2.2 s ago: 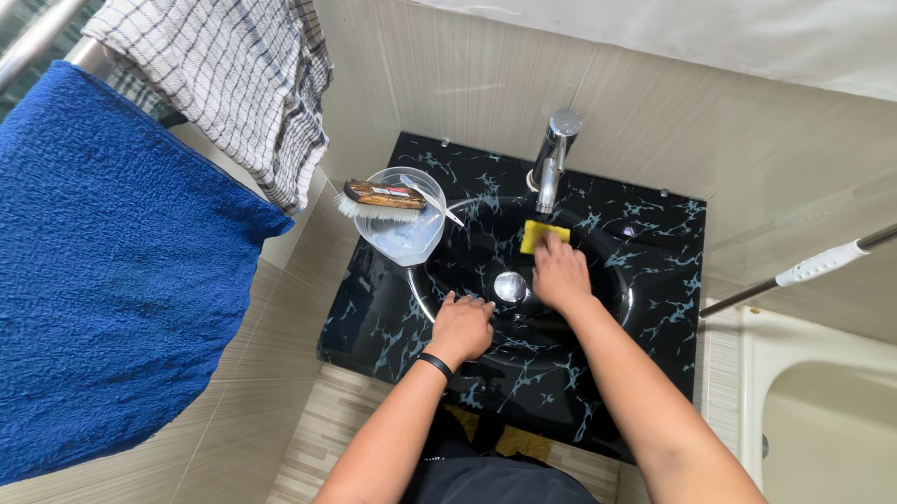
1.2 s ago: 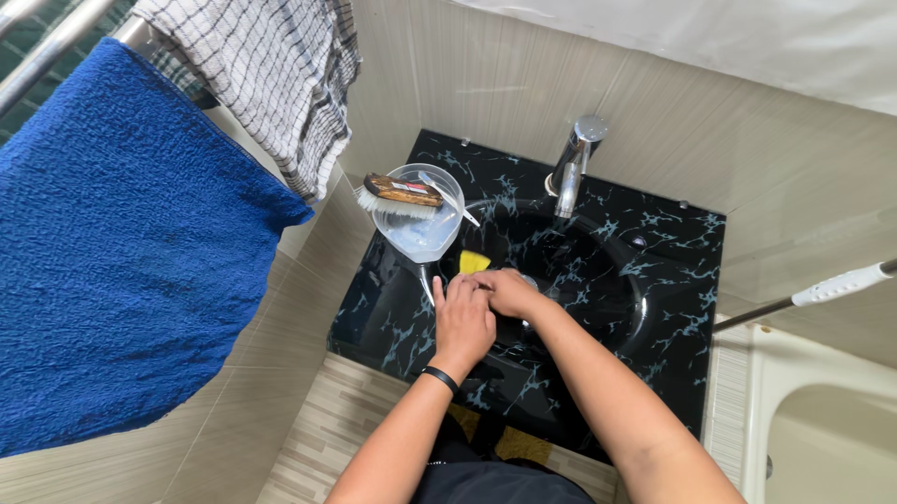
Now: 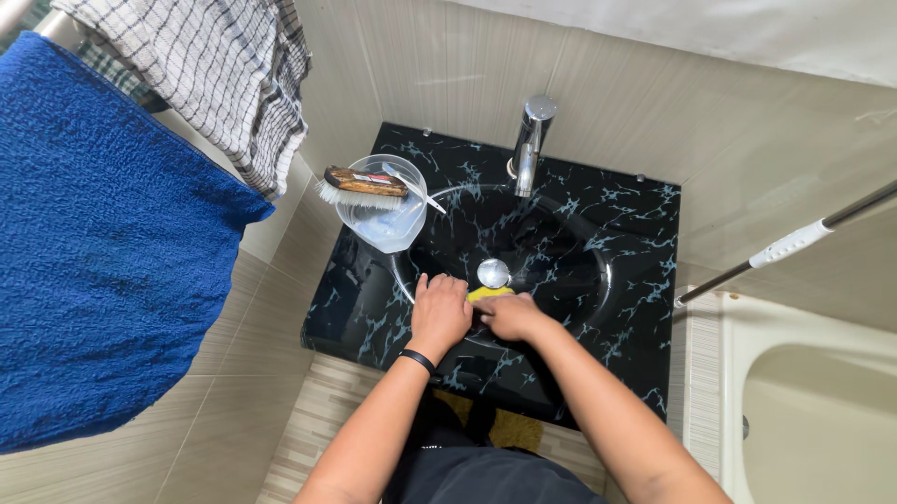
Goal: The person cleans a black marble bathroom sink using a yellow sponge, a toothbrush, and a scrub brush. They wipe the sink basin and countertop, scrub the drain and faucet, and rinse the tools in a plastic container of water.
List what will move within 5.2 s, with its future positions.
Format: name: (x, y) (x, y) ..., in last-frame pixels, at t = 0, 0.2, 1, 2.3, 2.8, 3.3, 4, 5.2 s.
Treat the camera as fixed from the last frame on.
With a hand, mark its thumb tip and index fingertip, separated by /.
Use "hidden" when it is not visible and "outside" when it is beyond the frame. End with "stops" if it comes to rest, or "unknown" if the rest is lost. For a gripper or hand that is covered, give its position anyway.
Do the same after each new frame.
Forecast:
yellow sponge: (489, 295) (492, 298) (475, 305) (521, 281) (587, 213) (575, 195) (564, 172) (633, 246)
left hand: (466, 301)/(461, 292) (465, 302)/(462, 291) (462, 301)/(463, 297) (464, 291)/(463, 280) (473, 298)/(469, 287) (472, 298)/(465, 286) (471, 294)/(466, 284) (392, 217)/(412, 251)
right hand: (483, 319)/(476, 305) (493, 318)/(484, 307) (481, 321)/(468, 313) (512, 316)/(518, 297) (564, 261)/(573, 222) (547, 228)/(571, 192) (538, 203)/(560, 168) (593, 272)/(632, 241)

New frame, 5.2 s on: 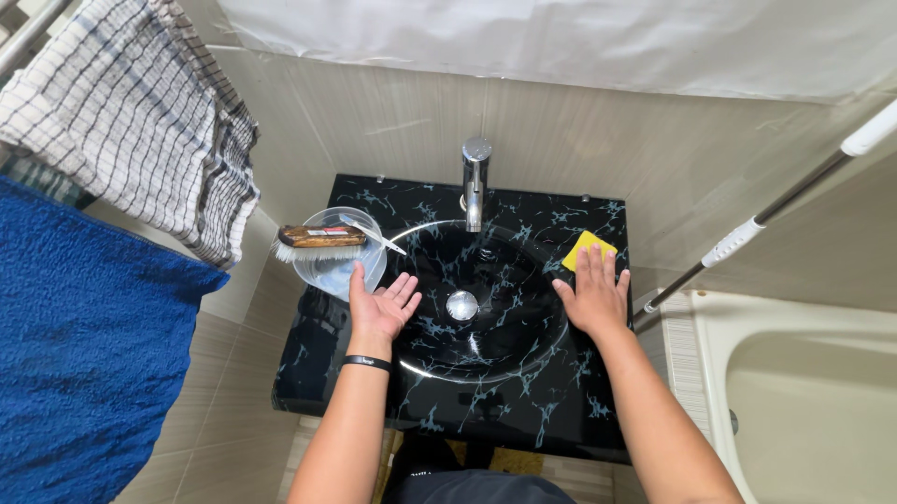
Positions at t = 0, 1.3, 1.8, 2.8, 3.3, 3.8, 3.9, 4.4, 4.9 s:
yellow sponge: (587, 252) (586, 293) (587, 317) (571, 315) (587, 246) (545, 235) (548, 222) (477, 259) (417, 220)
clear plastic container: (339, 255) (437, 303) (528, 274) (559, 208) stops
wooden scrub brush: (321, 242) (429, 281) (529, 254) (554, 185) stops
left hand: (356, 262)/(383, 290) (443, 345)/(466, 338) (515, 310)/(534, 319) (523, 298)/(514, 291) (518, 287)/(514, 266) (535, 285)/(527, 251) (519, 293)/(518, 266) (415, 270)/(416, 248) (398, 269)/(396, 227)
right hand: (556, 283)/(586, 247) (557, 326)/(584, 290) (555, 351)/(584, 314) (557, 339)/(569, 312) (588, 247)/(596, 238) (548, 237)/(552, 225) (551, 220)/(556, 211) (479, 259)/(481, 255) (424, 234)/(419, 218)

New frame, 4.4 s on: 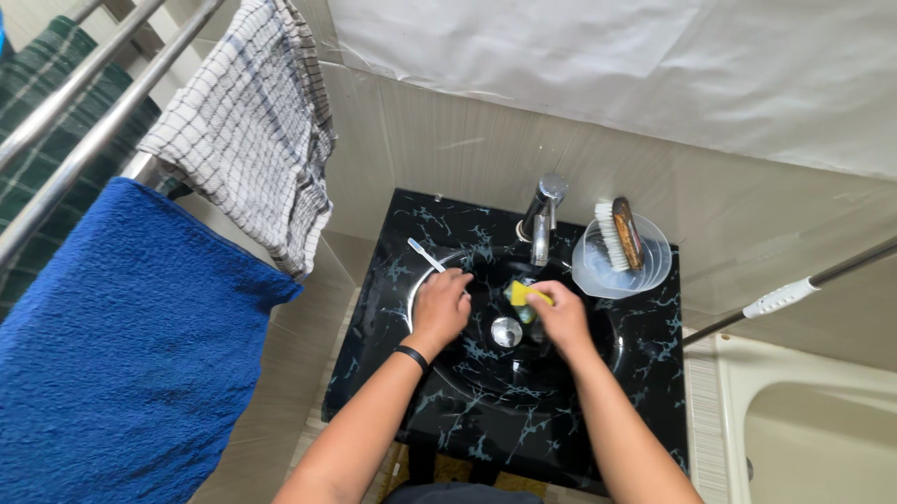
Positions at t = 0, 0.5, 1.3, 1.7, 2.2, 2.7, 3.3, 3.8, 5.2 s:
yellow sponge: (527, 294) (469, 246) (482, 224) (462, 238) (468, 216) (498, 221) (450, 229) (416, 201) (471, 234)
white toothbrush: (429, 258) (439, 262) (434, 270) (434, 275) (429, 277) (431, 276) (428, 280) (422, 280) (433, 259)
left hand: (466, 299)/(469, 277) (446, 293)/(449, 252) (442, 297)/(437, 258) (443, 302)/(437, 263) (440, 301)/(433, 263) (442, 300)/(434, 263) (442, 305)/(431, 268) (436, 306)/(425, 268) (449, 286)/(440, 253)
right hand: (530, 295)/(531, 290) (474, 261)/(471, 244) (457, 250)/(484, 220) (451, 263)/(463, 235) (449, 239)/(471, 211) (476, 238)/(511, 227) (441, 246)/(455, 224) (419, 218)/(427, 193) (472, 251)/(485, 236)

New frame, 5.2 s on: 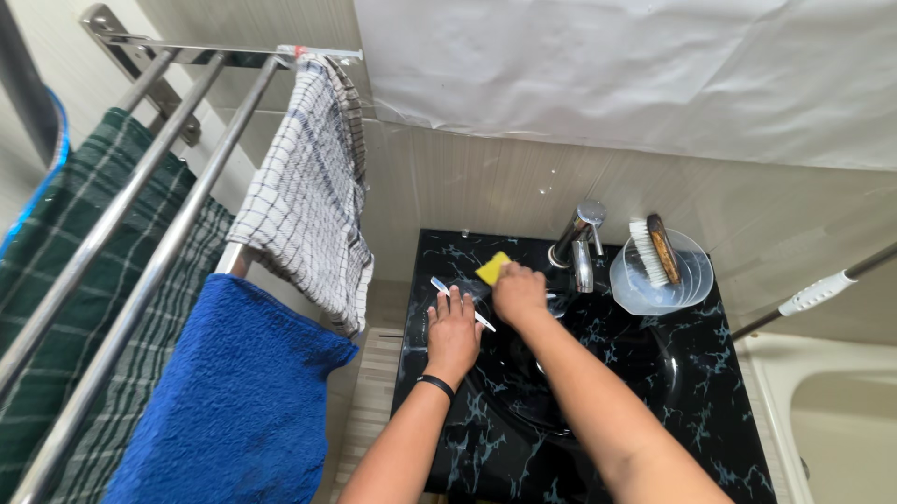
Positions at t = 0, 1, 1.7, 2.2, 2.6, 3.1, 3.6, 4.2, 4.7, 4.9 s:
yellow sponge: (492, 269) (536, 257) (541, 273) (560, 282) (586, 274) (583, 272) (589, 274) (592, 289) (621, 321) (638, 330)
white toothbrush: (461, 302) (466, 289) (477, 286) (477, 286) (477, 284) (480, 285) (482, 285) (486, 285) stops
left hand: (481, 327)/(466, 294) (485, 311)/(473, 280) (494, 307)/(486, 276) (494, 307)/(487, 277) (494, 306)/(489, 275) (497, 306)/(490, 276) (498, 307)/(493, 275) (501, 307)/(497, 277) (502, 301)/(497, 284) (502, 304)/(498, 285)
right hand: (496, 286)/(506, 268) (536, 278)/(552, 255) (547, 296)/(551, 268) (564, 299)/(570, 298) (582, 286)/(574, 276) (603, 266)/(573, 261) (621, 269)/(566, 264) (600, 284)/(571, 275) (644, 320)/(605, 300) (659, 328)/(621, 307)

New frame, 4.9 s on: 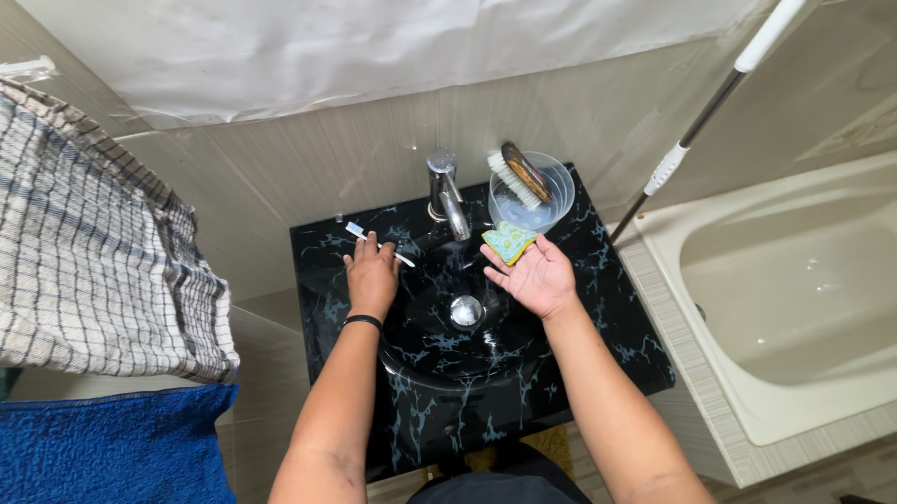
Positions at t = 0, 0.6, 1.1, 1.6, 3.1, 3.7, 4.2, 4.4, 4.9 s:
yellow sponge: (509, 242) (560, 265) (586, 265) stops
white toothbrush: (380, 244) (437, 259) (478, 279) (500, 333) (483, 322) (484, 318) (487, 321) (487, 323) (481, 320)
left hand: (400, 261)/(390, 244) (452, 276)/(447, 260) (488, 296)/(485, 279) (496, 335)/(492, 322) (504, 343)/(486, 328) (509, 337)/(491, 321) (518, 340)/(497, 319) (515, 342)/(496, 317) (509, 342)/(495, 316)
right hand: (538, 233)/(502, 225) (561, 263)/(551, 257) (595, 290)/(623, 283) (501, 342)/(497, 317) (511, 326)/(514, 329) (512, 327)/(516, 327) (517, 331)/(519, 328) (517, 331)/(519, 329) (510, 338)/(513, 333)

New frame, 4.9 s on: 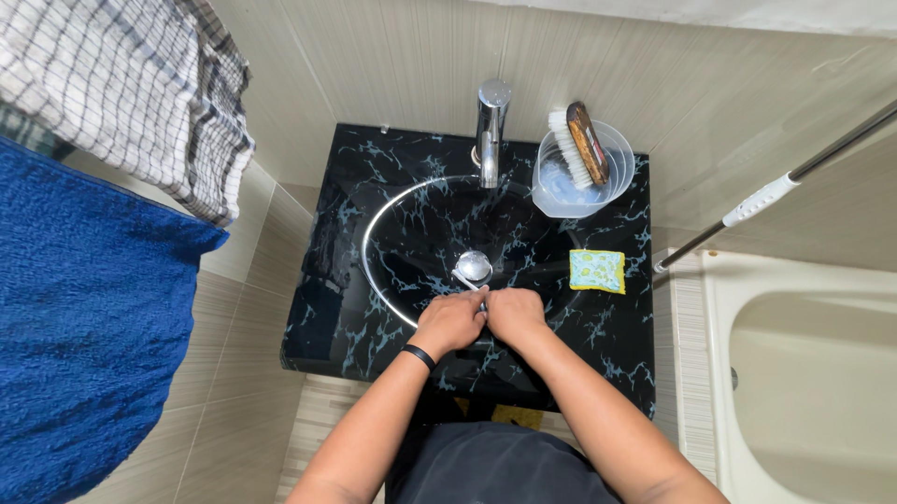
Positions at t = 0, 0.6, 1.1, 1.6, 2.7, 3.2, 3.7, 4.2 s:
white toothbrush: (471, 284) (462, 272) (474, 233) (502, 161) (500, 154) (553, 191) (613, 211) (595, 220)
left hand: (484, 314)/(485, 285) (475, 308)/(476, 278) (480, 286)/(478, 241) (508, 219)/(507, 173) (514, 210)/(524, 169) (537, 247)/(553, 199) (546, 246)/(563, 201) (551, 229)/(540, 225)
right hand: (490, 314)/(497, 311) (482, 294)/(490, 298) (493, 265)/(493, 257) (525, 186)/(526, 183) (524, 182)/(530, 186) (580, 216)/(585, 212) (654, 231)/(647, 226) (631, 232)/(630, 227)

